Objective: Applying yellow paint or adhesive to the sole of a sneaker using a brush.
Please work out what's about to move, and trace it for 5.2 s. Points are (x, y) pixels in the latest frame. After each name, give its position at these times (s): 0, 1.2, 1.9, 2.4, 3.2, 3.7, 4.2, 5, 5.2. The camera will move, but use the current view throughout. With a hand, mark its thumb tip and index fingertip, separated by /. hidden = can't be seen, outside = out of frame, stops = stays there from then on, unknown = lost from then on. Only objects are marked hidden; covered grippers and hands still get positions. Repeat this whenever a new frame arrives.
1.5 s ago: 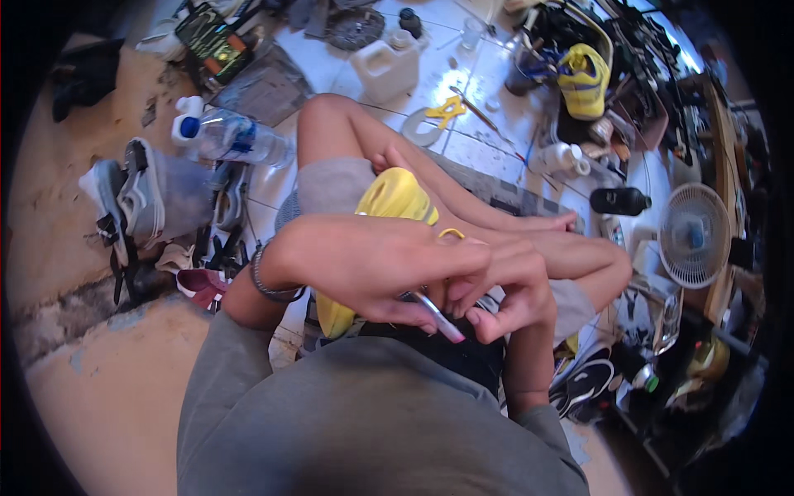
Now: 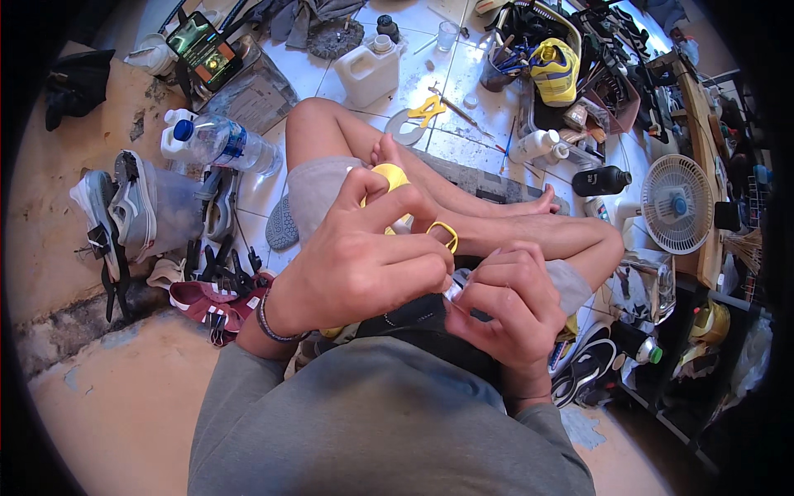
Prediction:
yellow sneaker: (390, 198) (390, 198) (390, 198) (390, 198) (377, 248) stops
white brush with pink bristles: (452, 290) (348, 136) (391, 151) (488, 161) (476, 165) (483, 142) (473, 10) (454, 25) (455, 26)
left hand: (436, 288)/(420, 277) (319, 134)/(354, 137) (410, 169)/(397, 146) (415, 178)/(405, 167) (391, 191)/(391, 189) (360, 68)/(355, 58) (363, 73)/(353, 59) (364, 74)/(352, 63) unknown
right hand: (452, 297)/(468, 292) (451, 193)/(442, 185) (428, 211)/(420, 178) (487, 162)/(480, 157) (468, 162)/(466, 162) (477, 135)/(471, 137) (467, 8)/(477, 13) (448, 28)/(459, 32) (448, 28)/(459, 33)

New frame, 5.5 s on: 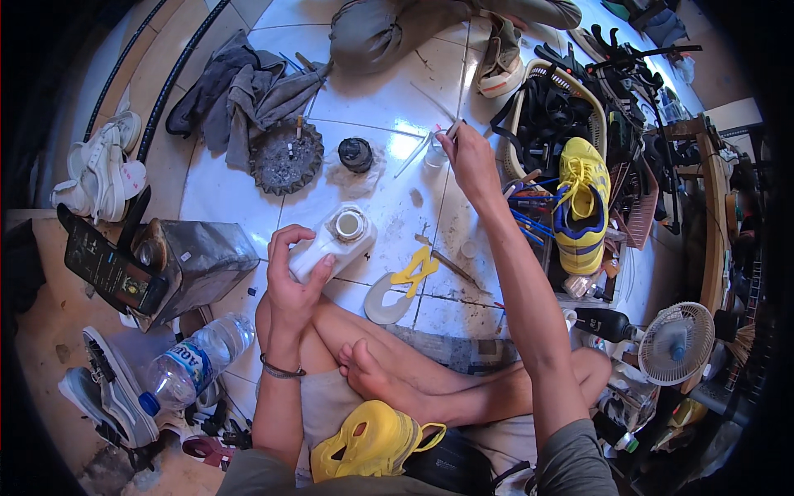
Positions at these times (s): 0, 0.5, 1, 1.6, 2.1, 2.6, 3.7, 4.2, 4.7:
yellow sneaker: (367, 446) (367, 446) (367, 446) (367, 446) (370, 457) (374, 476) (407, 449) (380, 476) outside
white brush with pink bristles: (450, 130) (463, 126) (459, 127) (538, 158) (548, 350) (520, 431) (529, 427) (498, 466) outside
left hand: (329, 261)/(311, 239) (330, 259)/(313, 238) (329, 258)/(311, 238) (338, 383)/(335, 379) (378, 452)/(386, 423) (393, 467)/(413, 442) (312, 472)/(299, 426) (235, 447)/(298, 426) (449, 477)/(456, 473)
right hand: (441, 135)/(456, 139) (453, 125)/(467, 131) (452, 125)/(467, 137) (579, 145)/(558, 177) (593, 357)/(562, 351) (548, 437)/(535, 428) (542, 440)/(535, 421) (516, 477)/(505, 462) outside

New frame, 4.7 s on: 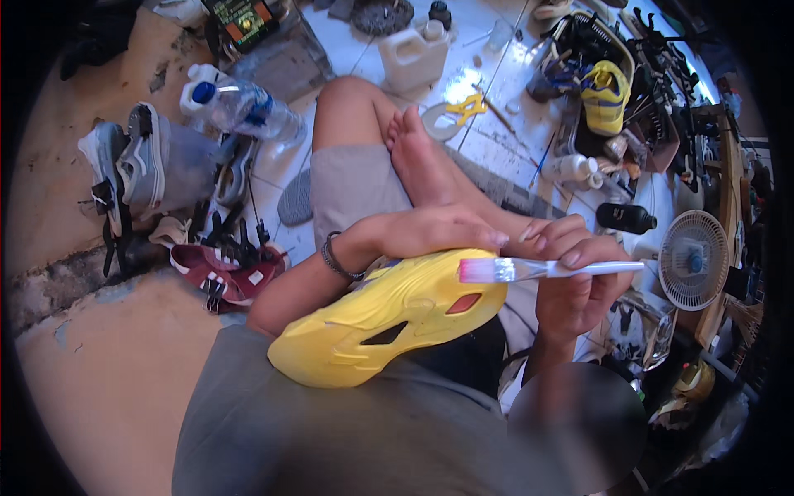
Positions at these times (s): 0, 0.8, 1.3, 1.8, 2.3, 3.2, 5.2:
yellow sneaker: (387, 316) (389, 312) (387, 306) (389, 313) (389, 312) (388, 297) (371, 248)
white brush with pink bristles: (546, 269) (538, 274) (508, 286) (531, 301) (549, 280) (549, 265) (561, 23)
left hand: (491, 229)/(492, 255) (486, 233)/(485, 263) (480, 227)/(486, 257) (491, 235)/(481, 264) (493, 237)/(476, 261) (472, 211)/(464, 242) (422, 174)/(432, 197)
right hand: (586, 280)/(569, 257) (544, 281)/(544, 269) (512, 293)/(509, 284) (532, 295)/(538, 281) (528, 295)/(535, 285) (540, 261)/(541, 246) (581, 15)/(569, 26)

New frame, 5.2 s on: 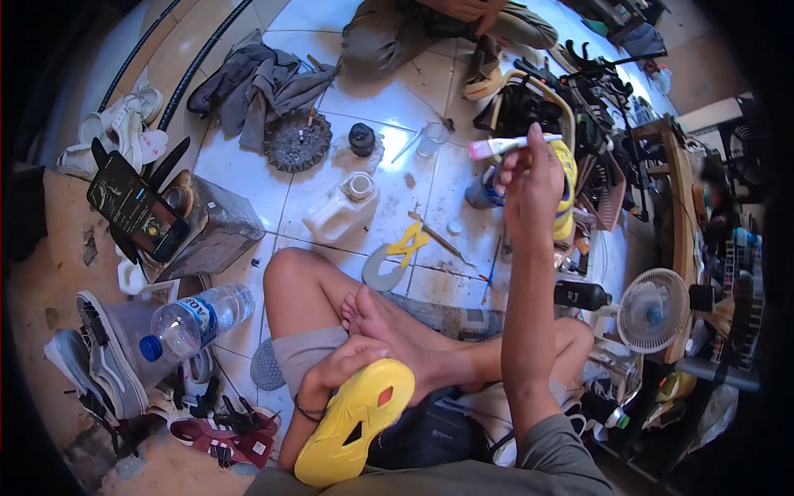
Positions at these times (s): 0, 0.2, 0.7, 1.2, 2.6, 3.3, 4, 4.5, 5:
yellow sneaker: (355, 422) (357, 417) (367, 414) stops
white brush with pink bristles: (511, 144) (531, 224) (447, 365) (456, 379) (464, 354) (465, 345) (445, 375) (448, 356) (487, 148)
left hand: (382, 354)/(395, 369) (369, 339)/(386, 348) (360, 325)/(383, 331) (367, 331)/(389, 342) (369, 335)/(395, 346) (378, 335)/(396, 351) (380, 332)/(391, 351) (383, 334)/(393, 352) (380, 341)/(395, 354)
right hand: (535, 128)/(519, 145) (573, 207)/(549, 222) (453, 365)/(455, 354) (448, 375)/(453, 367) (446, 358)/(447, 347) (443, 353)/(447, 342) (434, 372)/(438, 362) (430, 369)/(434, 359) (485, 147)/(489, 148)

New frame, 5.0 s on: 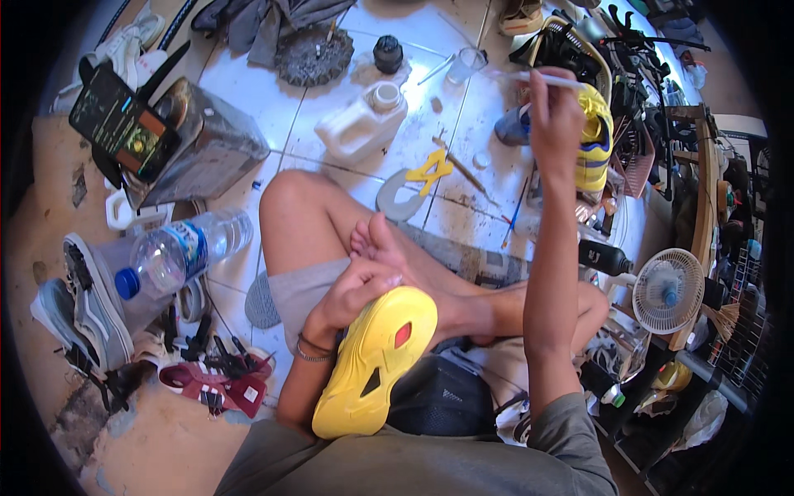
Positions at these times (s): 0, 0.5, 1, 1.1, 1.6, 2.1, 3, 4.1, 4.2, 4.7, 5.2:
yellow sneaker: (375, 362) (370, 354) (369, 354) (369, 360) (366, 358) (366, 362) (400, 451) (405, 452) (400, 452) (413, 458) (418, 477)
white brush with pink bristles: (533, 78) (481, 53) (484, 45) (505, 46) (488, 53) (557, 75) (530, 450) (506, 480) (521, 456) (532, 483) (533, 469)
left hand: (395, 278)/(410, 295) (399, 281)/(417, 296) (399, 286)/(415, 299) (400, 285)/(415, 299) (401, 288)/(415, 302) (398, 284)/(412, 299) (423, 429)/(432, 409) (416, 432)/(429, 404) (412, 432)/(424, 403) (422, 442)/(434, 415) (413, 472)/(430, 446)
right hand: (532, 76)/(535, 79) (475, 51)/(487, 56) (487, 39)/(500, 44) (484, 39)/(497, 47) (493, 30)/(505, 42) (593, 64)/(573, 80) (573, 458)/(552, 437) (524, 486)/(517, 467) (525, 473)/(520, 450) (545, 492)/(537, 472) (546, 484)/(538, 470)

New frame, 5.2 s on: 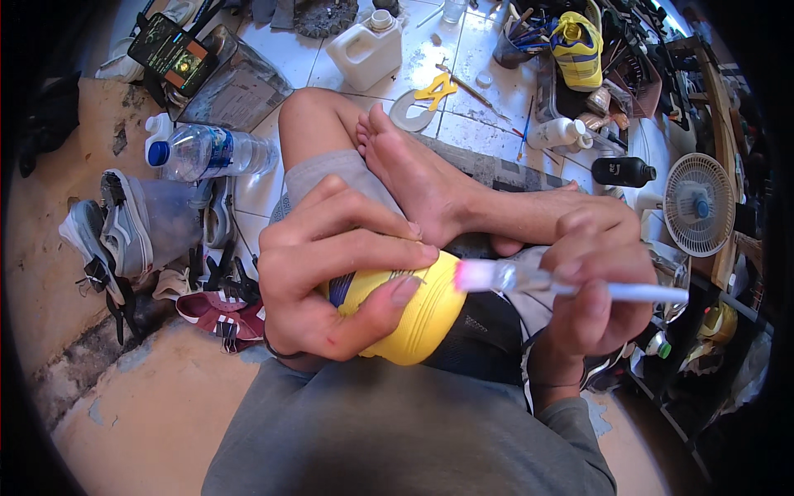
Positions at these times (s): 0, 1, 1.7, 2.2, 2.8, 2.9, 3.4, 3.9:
yellow sneaker: (403, 308) (390, 297) (381, 287) (377, 263) (373, 266) (373, 273) (352, 277) (346, 262)
white brush with pink bristles: (568, 284) (557, 342) (582, 274) (549, 261) (569, 301) (535, 324) (537, 281) (447, 232)
left hand: (395, 294)/(417, 248) (368, 296)/(392, 254) (353, 280)/(375, 237) (355, 251)/(373, 212) (346, 253)/(366, 212) (350, 266)/(370, 224) (326, 270)/(344, 227) (244, 172)/(289, 171)
right hand: (594, 308)/(578, 294) (613, 339)/(592, 326) (586, 282)/(567, 256) (535, 290)/(535, 272) (559, 320)/(546, 307) (555, 331)/(544, 304) (541, 247)/(541, 233) (433, 244)/(440, 213)

